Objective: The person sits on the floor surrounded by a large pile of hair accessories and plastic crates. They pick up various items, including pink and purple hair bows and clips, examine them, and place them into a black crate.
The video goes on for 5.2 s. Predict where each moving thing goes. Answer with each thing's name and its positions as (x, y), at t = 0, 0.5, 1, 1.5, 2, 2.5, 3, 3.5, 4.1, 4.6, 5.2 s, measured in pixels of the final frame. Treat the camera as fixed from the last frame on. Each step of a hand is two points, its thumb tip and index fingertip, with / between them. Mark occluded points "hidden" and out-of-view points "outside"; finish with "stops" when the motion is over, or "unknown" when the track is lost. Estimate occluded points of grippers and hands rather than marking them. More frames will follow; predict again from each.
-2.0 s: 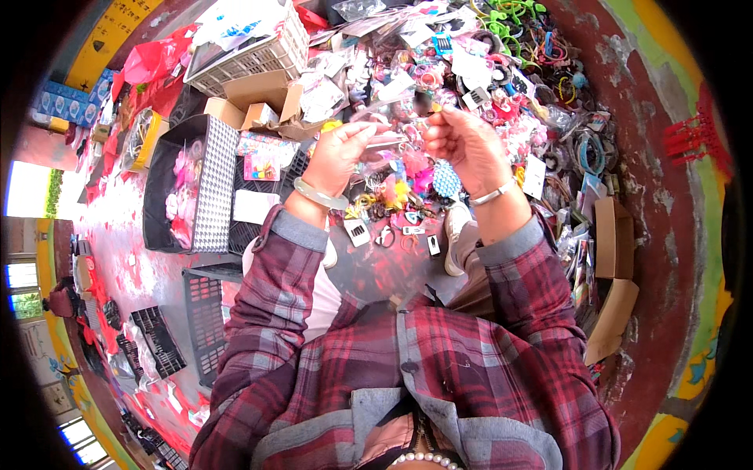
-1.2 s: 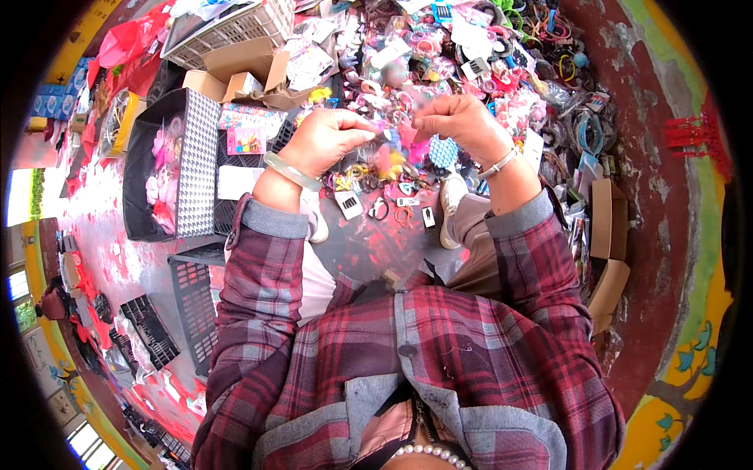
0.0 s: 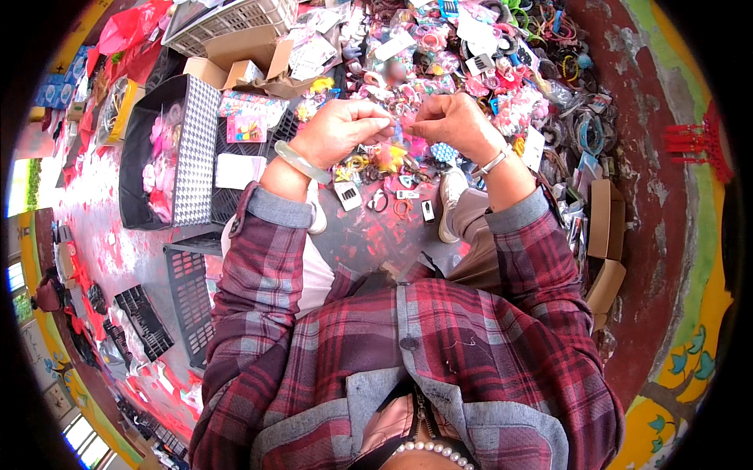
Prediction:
small clear plastic bag: (399, 132) (400, 130) (401, 131) (400, 129) (394, 136) (396, 136) (390, 141) (386, 140) (386, 149) (405, 128) (403, 126)
left hand: (384, 120)/(395, 124) (375, 116)/(384, 118) (376, 118)/(387, 119) (378, 119)/(383, 119) (389, 122)/(393, 119) (390, 122)/(392, 109) (386, 121)/(390, 118) (386, 119)/(387, 118) (394, 131)/(398, 127) (404, 129)/(403, 112) (404, 131)/(414, 119)
right hand: (409, 129)/(422, 130) (431, 116)/(421, 117) (420, 112)/(422, 116) (422, 107)/(421, 108) (408, 113)/(404, 113) (415, 109)/(411, 114) (410, 110)/(406, 113) (405, 114)/(403, 116) (404, 137)/(411, 126) (402, 129)/(408, 123) (399, 127)/(422, 118)

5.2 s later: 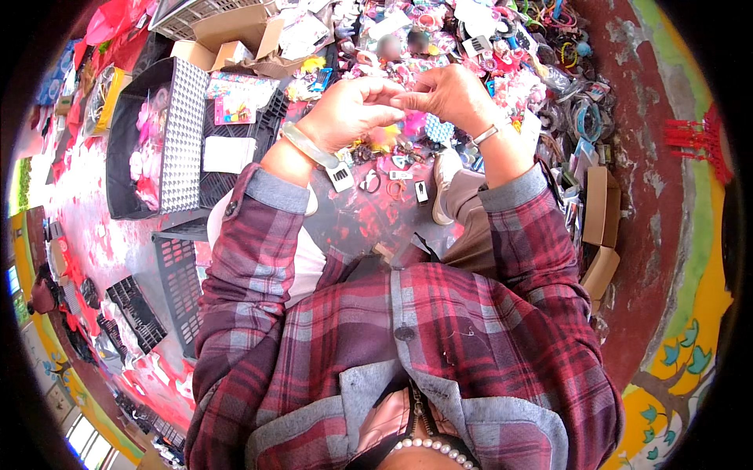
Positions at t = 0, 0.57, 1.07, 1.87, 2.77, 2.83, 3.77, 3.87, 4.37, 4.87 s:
small clear plastic bag: (400, 103) (378, 92) (353, 73) (348, 75) (381, 79) (383, 80) (401, 97) (402, 97) (400, 106) (408, 106)
magenta feather hair clip: (414, 122) (414, 122) (414, 122) (420, 100) (377, 59) (381, 59) (380, 75) (380, 78) (378, 90) (399, 93)
left hand: (401, 108)/(412, 96) (365, 87)/(377, 86) (329, 73)/(347, 70) (321, 78)/(337, 76) (378, 66)/(389, 62) (381, 69)/(391, 66) (387, 79)/(392, 70) (388, 80)/(395, 70) (393, 87)/(409, 85) (404, 84)/(412, 89)
right hand: (396, 104)/(420, 96) (376, 93)/(389, 73) (431, 129)/(431, 137) (429, 102)/(425, 102) (436, 74)/(434, 58) (436, 73)/(434, 59) (426, 79)/(420, 71) (425, 81)/(417, 74) (421, 90)/(412, 84) (415, 100)/(410, 79)

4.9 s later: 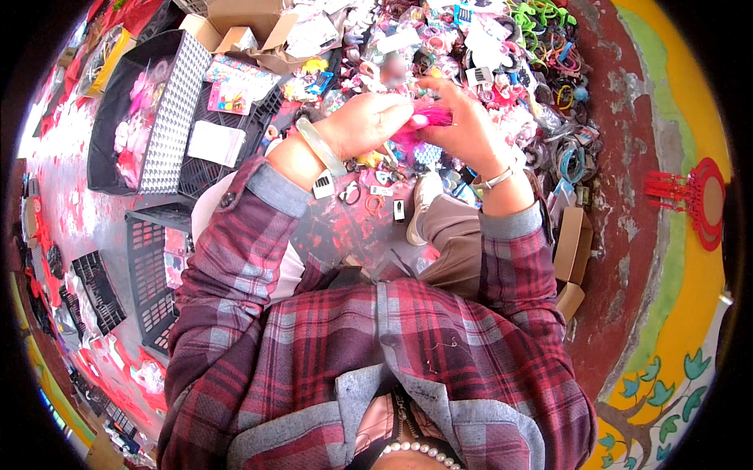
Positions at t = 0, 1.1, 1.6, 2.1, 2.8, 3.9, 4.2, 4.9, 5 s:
small clear plastic bag: (412, 129) (403, 72) (401, 76) (407, 61) (415, 60) (423, 62) (420, 62) (398, 65) (396, 68)
magenta feather hair clip: (421, 122) (405, 82) (403, 90) (410, 74) (421, 71) (425, 70) (422, 71) (395, 71) (395, 71)
left hand: (414, 108)/(418, 113) (383, 60)/(397, 50) (371, 56)/(390, 52) (400, 72)/(412, 60) (399, 78)/(409, 81) (407, 89)/(408, 96) (406, 84)/(414, 84) (398, 67)/(406, 56) (404, 75)/(412, 62)
right hand: (420, 125)/(419, 102) (432, 74)/(427, 63) (420, 89)/(416, 80) (433, 78)/(434, 72) (441, 76)/(436, 76) (441, 84)/(426, 76) (442, 80)/(427, 76) (422, 85)/(419, 94) (423, 83)/(420, 94)

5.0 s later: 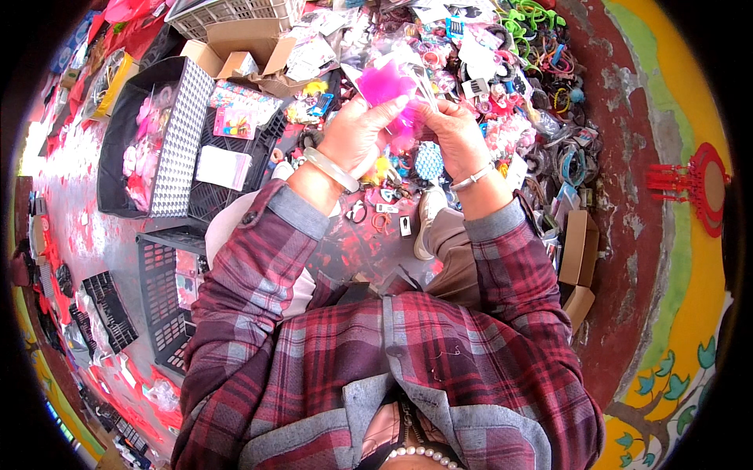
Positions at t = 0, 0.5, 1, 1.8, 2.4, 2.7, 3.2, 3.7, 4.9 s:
small clear plastic bag: (391, 89) (395, 88) (414, 103) (422, 110) (418, 99) (418, 94) (422, 95) (401, 118) (422, 94)
magenta feather hair clip: (389, 93) (393, 90) (414, 106) (419, 115) (418, 102) (418, 98) (423, 95) (400, 116) (427, 107)
left hand: (398, 96)/(405, 83) (398, 101)/(404, 93) (417, 123)/(414, 122) (406, 126)/(406, 116) (404, 120)/(406, 128) (402, 116)/(404, 123) (408, 113)/(411, 116) (393, 98)/(401, 90) (383, 88)/(376, 67)
right hand: (418, 103)/(415, 113) (418, 101)/(418, 97) (440, 93)/(426, 92) (433, 96)/(424, 90) (437, 94)/(427, 87) (436, 92)/(428, 87) (433, 96)/(426, 91) (411, 110)/(402, 105) (457, 87)/(459, 81)

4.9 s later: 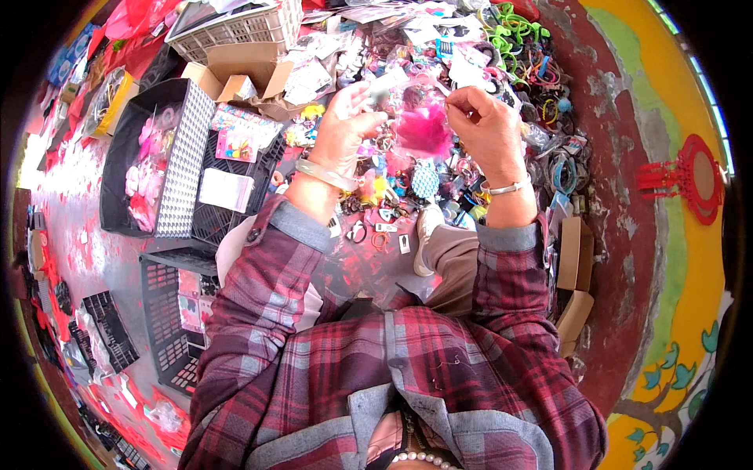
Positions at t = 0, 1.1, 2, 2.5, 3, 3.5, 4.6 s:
small clear plastic bag: (418, 117) (415, 138) (402, 159) (408, 145) (364, 127) (399, 148) (396, 164)
magenta feather hair clip: (422, 129) (415, 148) (402, 162) (410, 152) (370, 129) (401, 156) (399, 170)
left hand: (381, 113)/(373, 92) (385, 112)/(401, 110) (406, 141)/(420, 143) (388, 125)/(407, 124) (333, 101)/(349, 96) (367, 117)/(388, 116) (368, 121)/(385, 119)
right hand: (449, 110)/(451, 104) (450, 108)/(450, 102) (413, 137)/(417, 136) (487, 99)/(485, 95) (459, 160)/(453, 148) (421, 134)/(413, 122) (433, 128)/(423, 126)

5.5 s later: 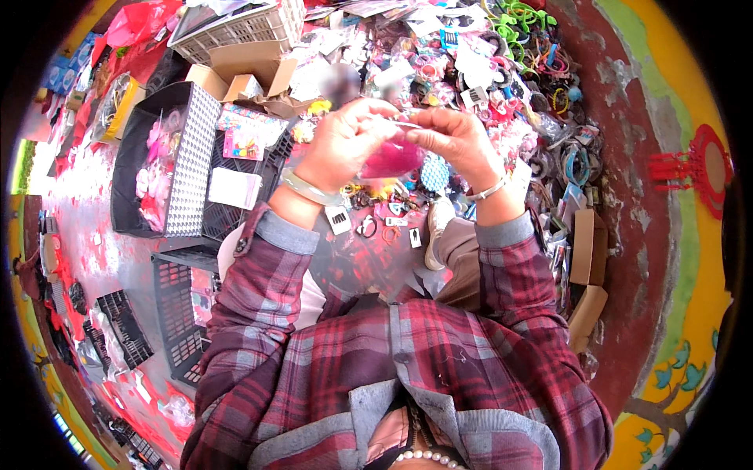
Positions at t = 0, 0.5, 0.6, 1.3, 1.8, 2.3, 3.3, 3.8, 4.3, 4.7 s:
small clear plastic bag: (392, 150) (399, 171) (397, 171) (388, 164) (268, 139) (133, 174) (170, 192) (173, 187) hidden hidden
magenta feather hair clip: (393, 157) (399, 174) (398, 174) (390, 166) (268, 148) (133, 172) (172, 192) (174, 189) hidden hidden
left hand: (390, 128)/(396, 113) (399, 158)/(401, 149) (398, 157)/(402, 148) (373, 159)/(376, 149) (242, 143)/(248, 140) (125, 188)/(127, 187) (162, 204)/(165, 204) (171, 195)/(168, 186) (171, 201)/(171, 201) (164, 198)/(158, 200)
right hand: (416, 130)/(413, 123) (415, 147)/(417, 141) (419, 147)/(421, 142) (424, 144)/(423, 139) (400, 111)/(399, 114) (395, 108)/(396, 114) (381, 120)/(382, 125) (392, 126)/(393, 131) (398, 137)/(403, 139) (408, 138)/(413, 142)

